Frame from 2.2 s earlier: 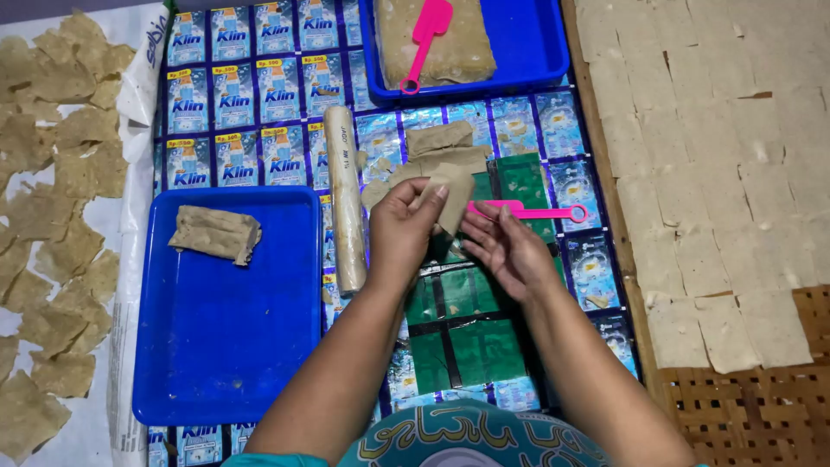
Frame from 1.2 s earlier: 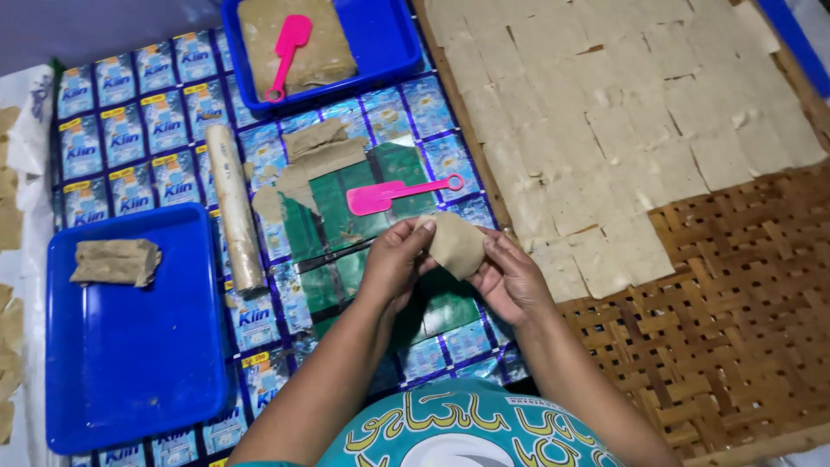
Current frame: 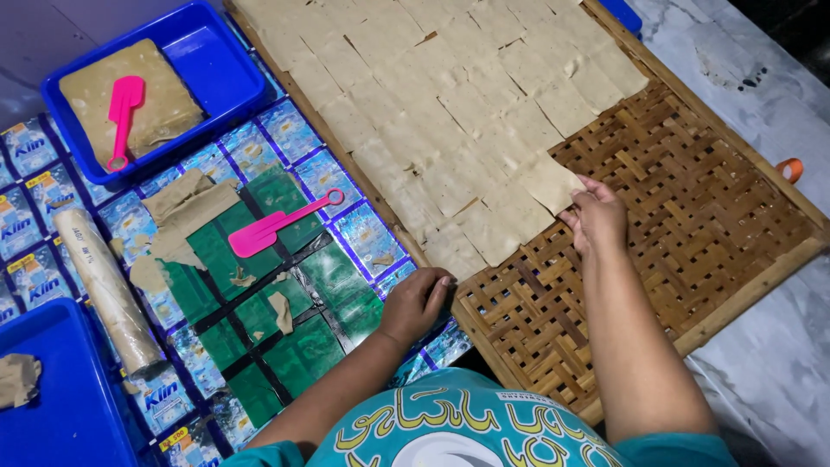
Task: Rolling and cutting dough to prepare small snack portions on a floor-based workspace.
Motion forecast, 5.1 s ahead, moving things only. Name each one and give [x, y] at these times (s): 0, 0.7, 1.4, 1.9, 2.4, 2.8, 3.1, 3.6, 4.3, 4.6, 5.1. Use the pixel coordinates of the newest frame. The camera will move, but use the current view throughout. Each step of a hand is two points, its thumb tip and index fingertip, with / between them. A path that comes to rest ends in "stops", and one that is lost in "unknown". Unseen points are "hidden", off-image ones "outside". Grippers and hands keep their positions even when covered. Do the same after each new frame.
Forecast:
pink plastic spatula: [281, 223] [281, 223] [281, 223] [282, 227] [227, 258] [256, 230] [283, 213] [213, 259] [277, 196] [250, 204] [318, 189]
left hand: [445, 281]/[448, 279] [438, 282]/[441, 282] [328, 303]/[333, 289] [222, 337]/[197, 321] [221, 333]/[196, 316] [223, 334]/[199, 318] [224, 333]/[198, 316] [223, 329]/[200, 311] [192, 264]/[168, 242] [227, 225]/[196, 201] [190, 221]/[160, 213]
right hand: [579, 196]/[583, 179] [585, 211]/[597, 194] [360, 256]/[343, 251] [309, 226]/[289, 226] [244, 252]/[242, 258] [263, 243]/[257, 235] [283, 231]/[281, 216] [237, 266]/[212, 255] [278, 216]/[277, 208] [277, 227]/[258, 203] [266, 190]/[253, 167]

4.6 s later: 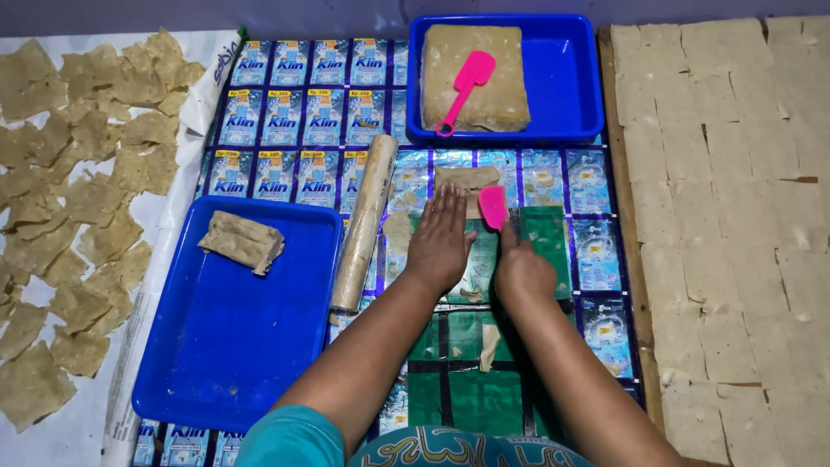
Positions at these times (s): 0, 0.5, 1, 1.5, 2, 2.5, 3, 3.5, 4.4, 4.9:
pink plastic spatula: [498, 221] [567, 242] stops
plastic-wrapped rolling pin: [363, 224] [363, 224] [363, 224] [363, 224] [353, 215] [357, 214] [452, 232] [461, 199] [456, 223] [462, 255]
folded lump of dough: [469, 185] [469, 185] [465, 193] [460, 208] [465, 208] [460, 207] stops
left hand: [476, 233]/[462, 194] [442, 206]/[420, 181] [441, 205]/[430, 184] [435, 225]/[421, 204] [352, 249]/[336, 226] [372, 265]/[342, 228] [425, 260]/[428, 221] [428, 160]/[415, 173] [414, 205]/[406, 187] [422, 262]/[410, 231]
right hand: [514, 260]/[505, 224] [522, 219]/[524, 190] [492, 205]/[498, 186] [484, 216]/[489, 200] [497, 217]/[505, 191] [499, 218]/[489, 209] [480, 204]/[500, 200] [494, 168]/[509, 182] [490, 202]/[497, 177] [497, 263]/[509, 226]

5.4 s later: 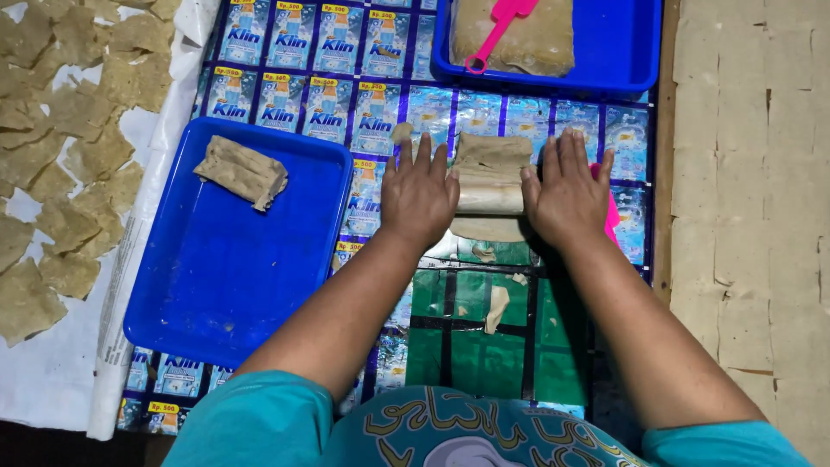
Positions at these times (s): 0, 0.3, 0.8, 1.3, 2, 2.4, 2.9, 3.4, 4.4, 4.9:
pink plastic spatula: [611, 217] [611, 217] [611, 217] [611, 217] [611, 217] [611, 217] [611, 217] [611, 217] [606, 238] [579, 242]
plastic-wrapped rolling pin: [490, 197] [490, 176] [484, 197] [491, 229] [482, 193] [482, 172] [486, 219] [501, 263] [413, 203] [411, 207]
left hand: [456, 174]/[442, 148] [447, 134]/[437, 93] [446, 180]/[441, 144] [445, 247]/[444, 208] [447, 171]/[439, 134] [438, 134]/[428, 85] [447, 226]/[443, 186] [461, 278]/[454, 239] [403, 273]/[389, 237] [401, 275]/[389, 243]
right hand: [524, 172]/[551, 143] [523, 126]/[547, 89] [519, 179]/[540, 146] [519, 249]/[550, 206] [514, 171]/[540, 136] [512, 124]/[541, 83] [517, 224]/[543, 179] [537, 290]/[551, 253] [607, 253]/[603, 247] [574, 257]/[572, 254]

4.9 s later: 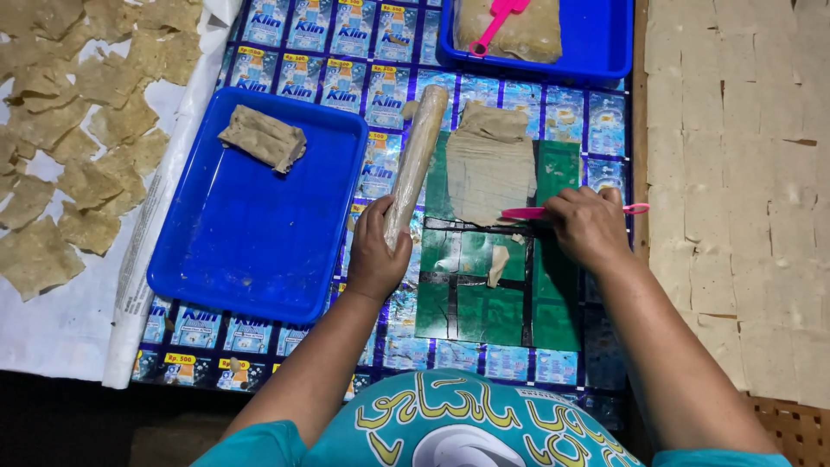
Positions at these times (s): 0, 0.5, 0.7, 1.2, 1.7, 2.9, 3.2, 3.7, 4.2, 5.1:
pink plastic spatula: [558, 213] [503, 211] [531, 207] [538, 251] [534, 229] [478, 245] [478, 220] [517, 185] [576, 187] [569, 180]
right hand: [554, 220]/[553, 217] [499, 214]/[500, 215] [530, 218]/[538, 213] [532, 260]/[544, 267] [530, 235]/[539, 241] [469, 247]/[478, 251] [468, 222]/[479, 226] [512, 193]/[517, 188] [569, 185]/[574, 183] [562, 177]/[563, 174]

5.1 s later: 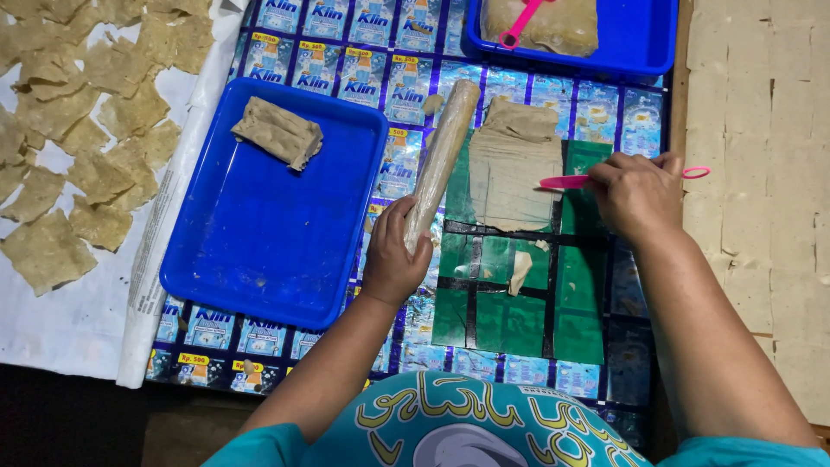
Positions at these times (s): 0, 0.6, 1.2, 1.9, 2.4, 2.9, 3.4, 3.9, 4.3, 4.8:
pink plastic spatula: [597, 180] [544, 181] [571, 251] [499, 283] [593, 268] [584, 211] [588, 245] [567, 228] [570, 212] [587, 229]
thin dough square: hidden hidden [513, 204] [513, 204] [513, 204] [513, 204] [513, 204] [515, 201] [520, 191] [474, 187]
narrow dough trimming strip: hidden hidden [511, 229] [477, 243] [512, 249] stops
left hand: [424, 236]/[412, 201] [423, 236]/[415, 205] [424, 235]/[416, 204] [422, 244]/[414, 213] [423, 250]/[416, 219] [420, 243]/[413, 213] [431, 227]/[442, 207] [528, 244]/[512, 192] [515, 203]/[523, 188] [474, 180]/[474, 172]
right hand: [593, 183]/[595, 179] [537, 190]/[541, 184] [569, 259]/[578, 273] [520, 312]/[499, 284] [611, 299]/[600, 272] [605, 232]/[590, 207] [605, 257]/[588, 248] [578, 227]/[584, 233] [572, 203]/[586, 211] [549, 229]/[542, 212]

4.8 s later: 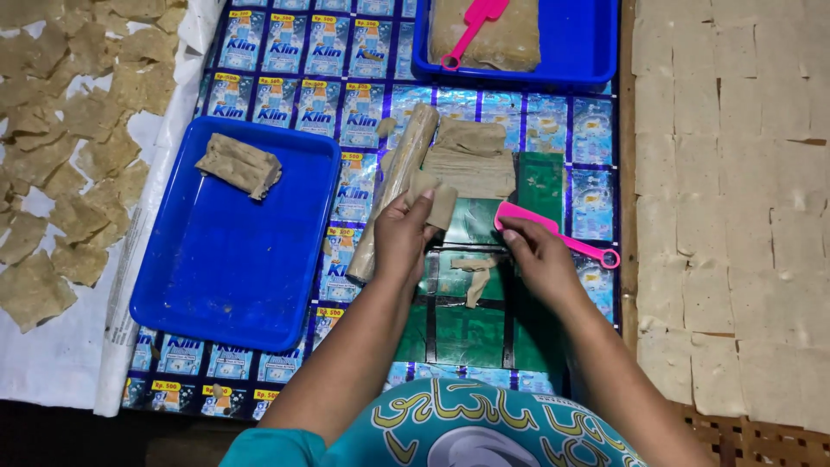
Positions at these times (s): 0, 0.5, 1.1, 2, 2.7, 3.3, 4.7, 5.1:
pink plastic spatula: [551, 233] [565, 231] [565, 231] [565, 231] [565, 231] [558, 227] [505, 202] [509, 260]
thin dough square: [433, 201] [529, 252] [799, 333] outside outside hidden hidden hidden
left hand: [428, 196]/[428, 187] [506, 228]/[514, 232] [606, 360]/[610, 339] [613, 362]/[620, 350] [600, 349]/[612, 342] [436, 273]/[440, 256] [406, 266]/[406, 247] [406, 264]/[406, 246]
right hand: [505, 238]/[499, 221] [558, 253]/[556, 247] [826, 338]/[821, 328] outside outside [576, 253]/[569, 232] [516, 232]/[510, 199] [539, 274]/[510, 256]

